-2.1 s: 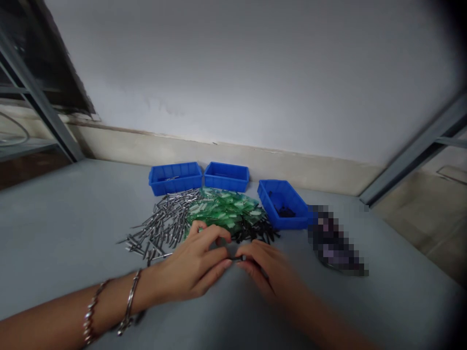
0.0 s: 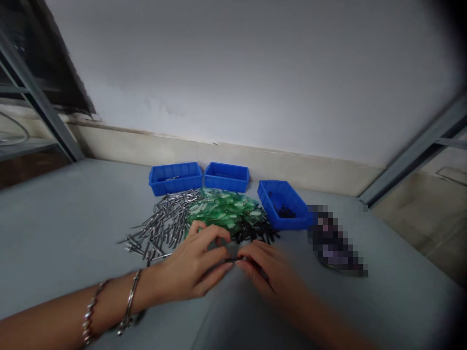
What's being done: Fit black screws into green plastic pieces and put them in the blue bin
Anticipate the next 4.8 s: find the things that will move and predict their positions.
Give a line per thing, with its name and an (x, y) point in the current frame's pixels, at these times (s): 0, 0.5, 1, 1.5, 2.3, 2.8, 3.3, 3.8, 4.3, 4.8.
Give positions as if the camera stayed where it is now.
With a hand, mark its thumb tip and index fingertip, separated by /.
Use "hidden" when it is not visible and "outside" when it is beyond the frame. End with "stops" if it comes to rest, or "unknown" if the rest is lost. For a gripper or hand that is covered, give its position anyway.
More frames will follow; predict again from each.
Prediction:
black screw: (235, 260) (235, 259) (235, 257) (235, 260) (236, 259) (237, 259) (237, 256) (290, 211) (291, 212) (261, 226)
left hand: (226, 260)/(227, 263) (226, 259)/(225, 265) (226, 258)/(226, 265) (227, 265)/(226, 263) (226, 259)/(228, 264) (225, 259)/(228, 265) (225, 255)/(229, 260) (225, 254)/(233, 246) stops
right hand: (240, 260)/(237, 268) (240, 261)/(234, 263) (237, 261)/(234, 258) (240, 262)/(237, 266) (240, 259)/(238, 267) (241, 260)/(235, 262) (241, 257)/(238, 262) (286, 208)/(284, 205) (286, 209)/(285, 209) (261, 228)/(256, 224)

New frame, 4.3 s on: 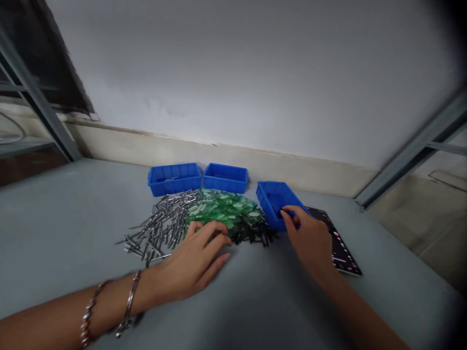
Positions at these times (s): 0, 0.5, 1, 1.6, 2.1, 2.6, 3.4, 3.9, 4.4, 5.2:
black screw: (289, 213) (260, 227) (255, 233) (252, 237) hidden hidden hidden hidden hidden hidden
right hand: (285, 210)/(284, 210) (260, 229)/(255, 225) (254, 236)/(248, 233) (253, 239)/(245, 240) (253, 239)/(245, 240) (251, 241)/(244, 242) (250, 244)/(242, 245) (249, 245)/(242, 246) (249, 246)/(241, 248) (248, 252)/(239, 254)

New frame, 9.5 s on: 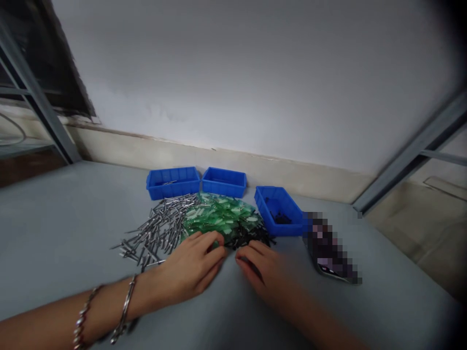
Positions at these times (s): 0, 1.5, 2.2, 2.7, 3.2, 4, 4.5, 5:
black screw: hidden hidden (250, 246) (251, 246) (250, 245) (233, 258) (232, 258) (228, 258)
left hand: (218, 260)/(223, 260) (219, 262)/(219, 268) (219, 262)/(220, 267) (219, 262)/(221, 266) (220, 262)/(222, 267) (225, 263)/(227, 264) (225, 264)/(228, 269) (218, 260)/(224, 266)
right hand: (242, 258)/(236, 262) (250, 248)/(243, 236) (254, 248)/(243, 244) (252, 244)/(243, 244) (254, 244)/(244, 244) (240, 262)/(241, 264) (238, 262)/(239, 262) (338, 200)/(338, 196)

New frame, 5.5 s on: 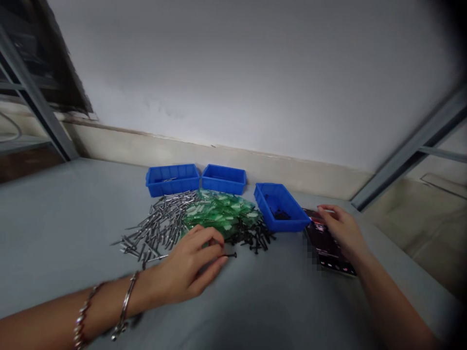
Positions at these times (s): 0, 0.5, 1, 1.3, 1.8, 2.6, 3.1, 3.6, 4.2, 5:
left hand: (221, 258)/(226, 261) (221, 259)/(225, 263) (221, 259)/(226, 263) (220, 259)/(230, 259) (221, 253)/(230, 253) (223, 256)/(228, 258) (223, 257)/(227, 260) (224, 258)/(228, 260) (222, 255)/(227, 255) (223, 254)/(228, 255)
right hand: (317, 208)/(316, 208) (316, 208)/(315, 209) (316, 208)/(314, 209) (325, 201)/(321, 201) (239, 252)/(234, 257) (237, 255)/(235, 259) (235, 258)/(234, 261) (235, 259)/(234, 259) (236, 256)/(232, 259) (233, 261)/(231, 254)

